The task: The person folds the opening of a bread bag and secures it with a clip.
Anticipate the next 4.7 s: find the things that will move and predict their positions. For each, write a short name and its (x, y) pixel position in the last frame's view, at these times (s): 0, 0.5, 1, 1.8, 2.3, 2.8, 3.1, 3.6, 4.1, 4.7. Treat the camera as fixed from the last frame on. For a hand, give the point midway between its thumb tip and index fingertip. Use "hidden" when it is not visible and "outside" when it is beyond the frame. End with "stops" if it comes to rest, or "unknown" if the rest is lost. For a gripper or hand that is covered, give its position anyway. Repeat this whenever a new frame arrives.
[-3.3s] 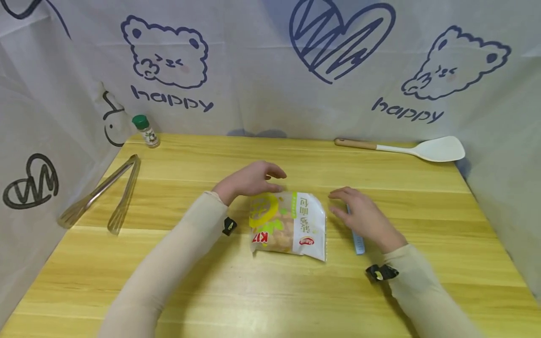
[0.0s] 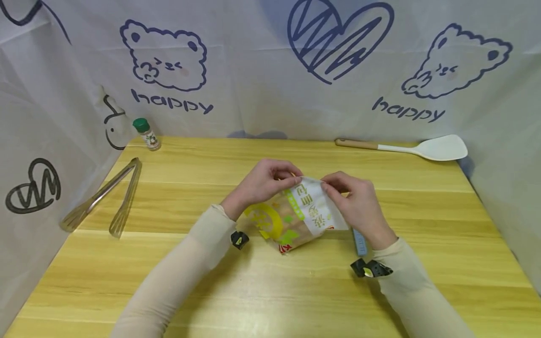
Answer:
left hand: (298, 179) (299, 179) (301, 180) (305, 182) stops
right hand: (317, 183) (319, 184) (318, 184) (316, 186) (315, 188) (314, 188) (314, 189) (318, 191) (320, 190) (326, 193)

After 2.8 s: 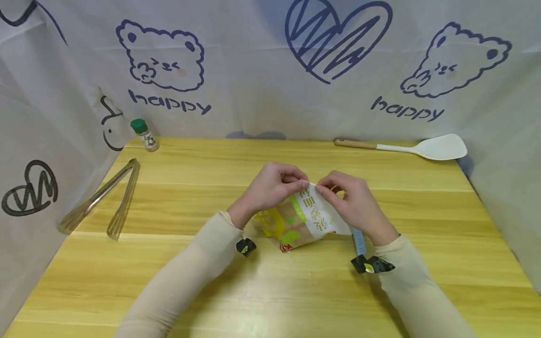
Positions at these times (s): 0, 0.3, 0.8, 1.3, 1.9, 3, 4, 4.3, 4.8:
light blue bag clip: (358, 237) (358, 237) (358, 237) (358, 237) (358, 237) (357, 225) (369, 199) (367, 195) (364, 198)
right hand: (312, 189) (312, 189) (317, 191) (319, 190) (325, 193) (357, 221) (367, 188) (365, 186) (364, 192)

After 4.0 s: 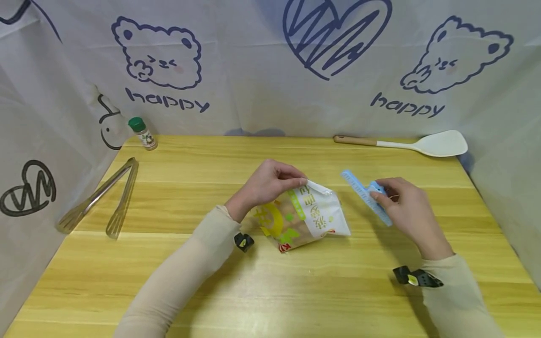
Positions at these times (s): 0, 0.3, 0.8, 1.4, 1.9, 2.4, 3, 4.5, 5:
light blue bag clip: (368, 197) (366, 193) (363, 197) (361, 204) (358, 206) (354, 205) (348, 203) (342, 199) (339, 196)
right hand: (367, 185) (365, 183) (364, 189) (361, 194) (357, 195) (353, 194) (349, 192) (344, 188) (341, 185)

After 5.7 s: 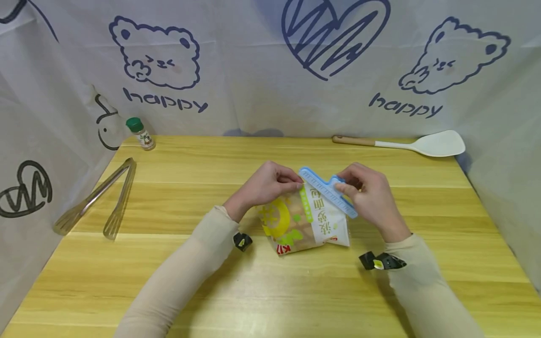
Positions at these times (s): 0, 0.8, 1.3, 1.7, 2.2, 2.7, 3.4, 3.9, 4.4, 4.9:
bread bag with yellow and white print: (303, 218) (304, 219) (303, 219) (304, 219) (304, 220) (305, 219) (297, 214) (292, 208) stops
light blue bag clip: (330, 192) (329, 191) (328, 190) (327, 190) (329, 191) (331, 192) (325, 187) (319, 184) (317, 189) (316, 191)
left hand: (299, 185) (301, 186) (303, 187) (301, 187) (283, 193) (269, 195) (264, 184) (262, 180) (260, 183) (260, 186)
right hand: (332, 181) (331, 180) (329, 180) (327, 179) (329, 178) (333, 179) (325, 175) (320, 173) (317, 178) (317, 180)

